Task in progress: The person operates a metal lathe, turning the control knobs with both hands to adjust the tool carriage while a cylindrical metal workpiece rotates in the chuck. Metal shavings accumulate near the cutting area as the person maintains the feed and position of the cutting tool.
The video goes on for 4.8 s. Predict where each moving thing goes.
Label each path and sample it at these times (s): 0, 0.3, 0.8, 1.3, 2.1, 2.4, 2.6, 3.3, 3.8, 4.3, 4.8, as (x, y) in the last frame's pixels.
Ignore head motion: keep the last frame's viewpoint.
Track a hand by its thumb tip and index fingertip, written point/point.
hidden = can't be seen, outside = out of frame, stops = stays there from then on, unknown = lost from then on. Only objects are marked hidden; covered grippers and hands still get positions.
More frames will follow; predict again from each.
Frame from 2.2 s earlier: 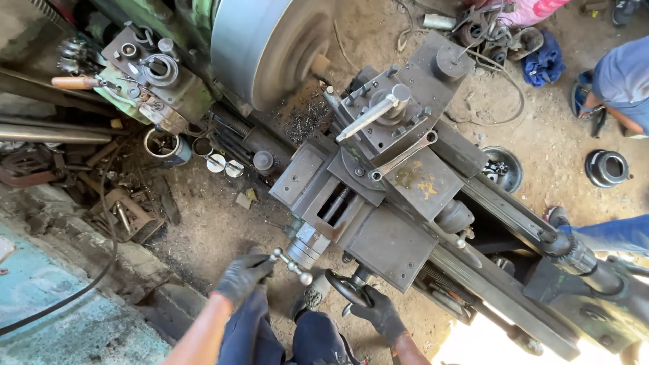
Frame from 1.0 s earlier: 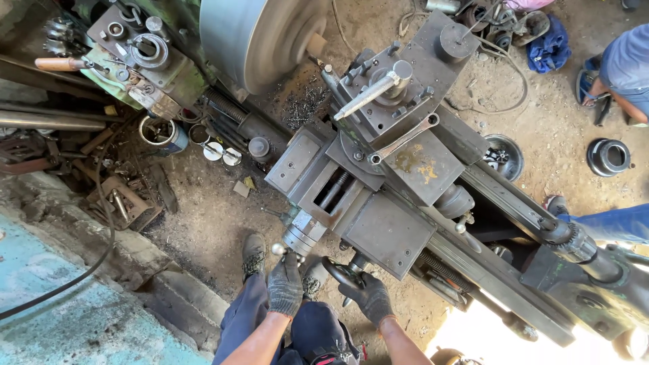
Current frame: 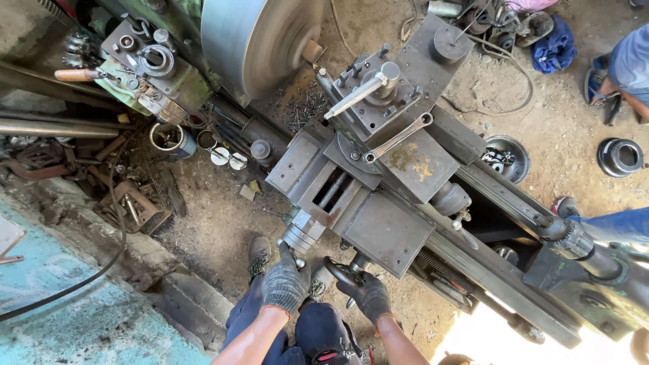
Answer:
left hand: (307, 262)/(278, 240) (293, 255)/(287, 258) (300, 265)/(283, 242) (297, 265)/(281, 242) (316, 264)/(269, 228) (311, 265)/(274, 227) (309, 264)/(280, 231) (321, 274)/(286, 247) (321, 274)/(283, 245) (294, 254)/(288, 259) (292, 252)/(284, 257)

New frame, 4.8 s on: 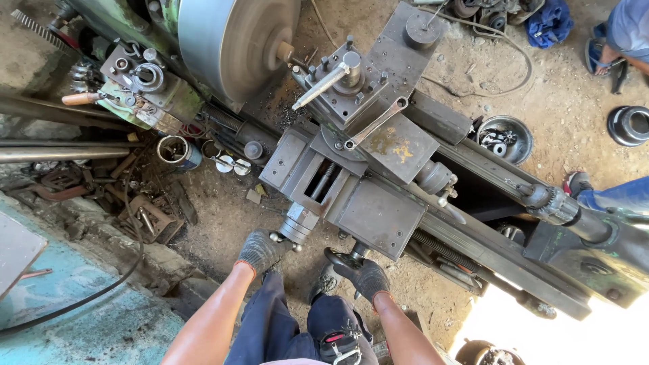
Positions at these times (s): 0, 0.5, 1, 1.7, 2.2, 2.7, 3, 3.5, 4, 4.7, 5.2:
silver ball crank handle: (285, 241) (285, 242) (285, 241) (288, 241) (289, 241) (287, 239) (286, 239) (288, 237) (293, 246) (299, 247) (299, 248)
left hand: (290, 243)/(283, 248) (292, 244)/(280, 246) (288, 243)/(278, 235) (312, 254)/(267, 220) (310, 258)/(276, 224) (305, 253)/(297, 234) (298, 245)/(293, 230) (285, 239)/(280, 227) (295, 243)/(288, 236) (298, 246)/(295, 238) (267, 242)/(256, 229)
right hand: (334, 267)/(349, 271) (334, 267)/(348, 273) (329, 270)/(353, 268) (335, 266)/(354, 282) (340, 278)/(365, 265) (342, 276)/(369, 261) (341, 275)/(366, 262) (338, 275)/(360, 265) (338, 278)/(360, 268) (345, 280)/(366, 273) (343, 280)/(364, 275)

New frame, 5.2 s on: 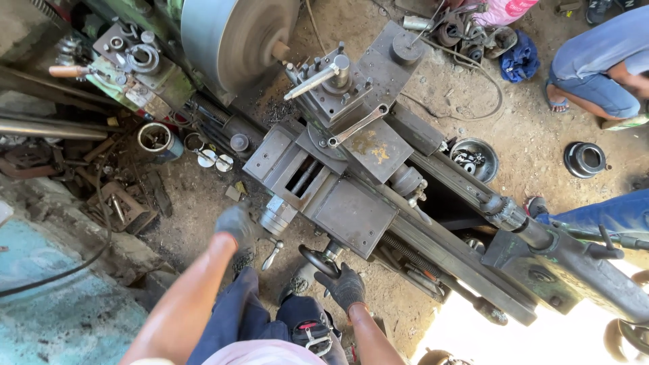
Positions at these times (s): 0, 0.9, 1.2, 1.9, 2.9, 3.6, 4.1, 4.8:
left hand: (242, 231)/(232, 218) (277, 257)/(253, 209) (279, 259)/(253, 209) (275, 255)/(259, 208) (259, 241)/(249, 213) (257, 236)/(255, 225) (274, 238)/(272, 227) (270, 234)/(269, 224)

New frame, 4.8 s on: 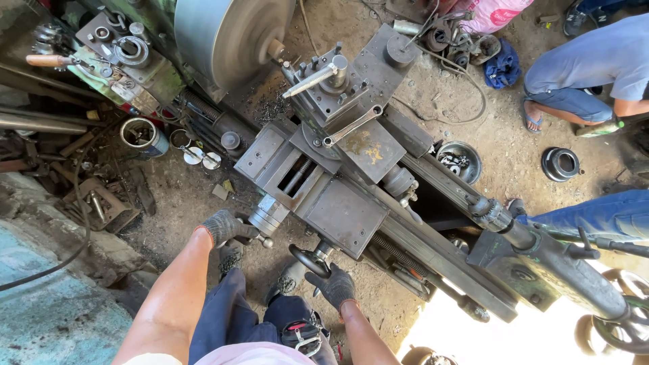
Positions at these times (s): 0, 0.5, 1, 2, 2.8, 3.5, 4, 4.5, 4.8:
left hand: (260, 234)/(260, 223) (255, 233)/(253, 231) (279, 245)/(236, 210) (267, 246)/(267, 240) (248, 222)/(258, 227) (226, 217)/(264, 233) (283, 244)/(258, 242) (262, 238)/(246, 244) (251, 224)/(248, 237)
right hand: (304, 274)/(322, 274) (304, 273)/(321, 273) (303, 274)/(322, 272) (302, 274)/(320, 274) (303, 274)/(320, 273) (310, 267)/(325, 258) (309, 267)/(325, 257) stops

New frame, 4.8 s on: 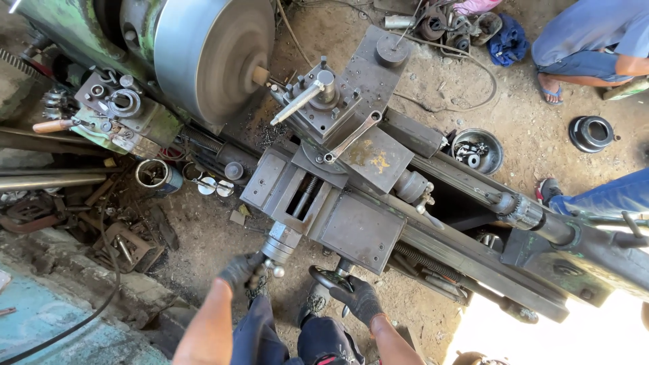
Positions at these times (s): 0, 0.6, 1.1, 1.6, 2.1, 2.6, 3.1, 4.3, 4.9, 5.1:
left hand: (268, 252)/(266, 265) (270, 256)/(273, 264) (277, 264)/(266, 250) (268, 264)/(260, 258) (278, 269)/(273, 276) (296, 275)/(282, 274) (301, 272)/(272, 261) (247, 249)/(292, 270) (269, 260)/(275, 264) (272, 261)/(274, 260)
right hand: (329, 290)/(342, 275) (325, 287)/(335, 285) (322, 286)/(339, 290) (321, 282)/(337, 284) (322, 281)/(335, 284) (317, 281)/(340, 283) (320, 285)/(344, 293) (319, 285)/(336, 287) stops

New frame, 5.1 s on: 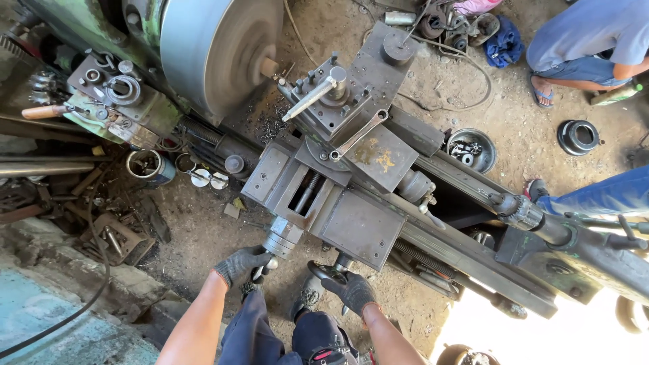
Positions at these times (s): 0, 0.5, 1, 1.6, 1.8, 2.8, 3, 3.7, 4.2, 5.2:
left hand: (273, 257)/(274, 256) (281, 264)/(272, 245) (283, 263)/(262, 247) (270, 256)/(263, 260) (277, 257)/(263, 260) (278, 267)/(274, 268) (283, 270)/(273, 273) (295, 268)/(285, 260) (302, 265)/(276, 258) (301, 262)/(270, 263)
right hand: (322, 281)/(336, 282) (322, 282)/(333, 284) (323, 282)/(335, 280) (324, 280)/(336, 287) (322, 279)/(345, 293) (322, 281)/(341, 294) (322, 282)/(336, 288) stops

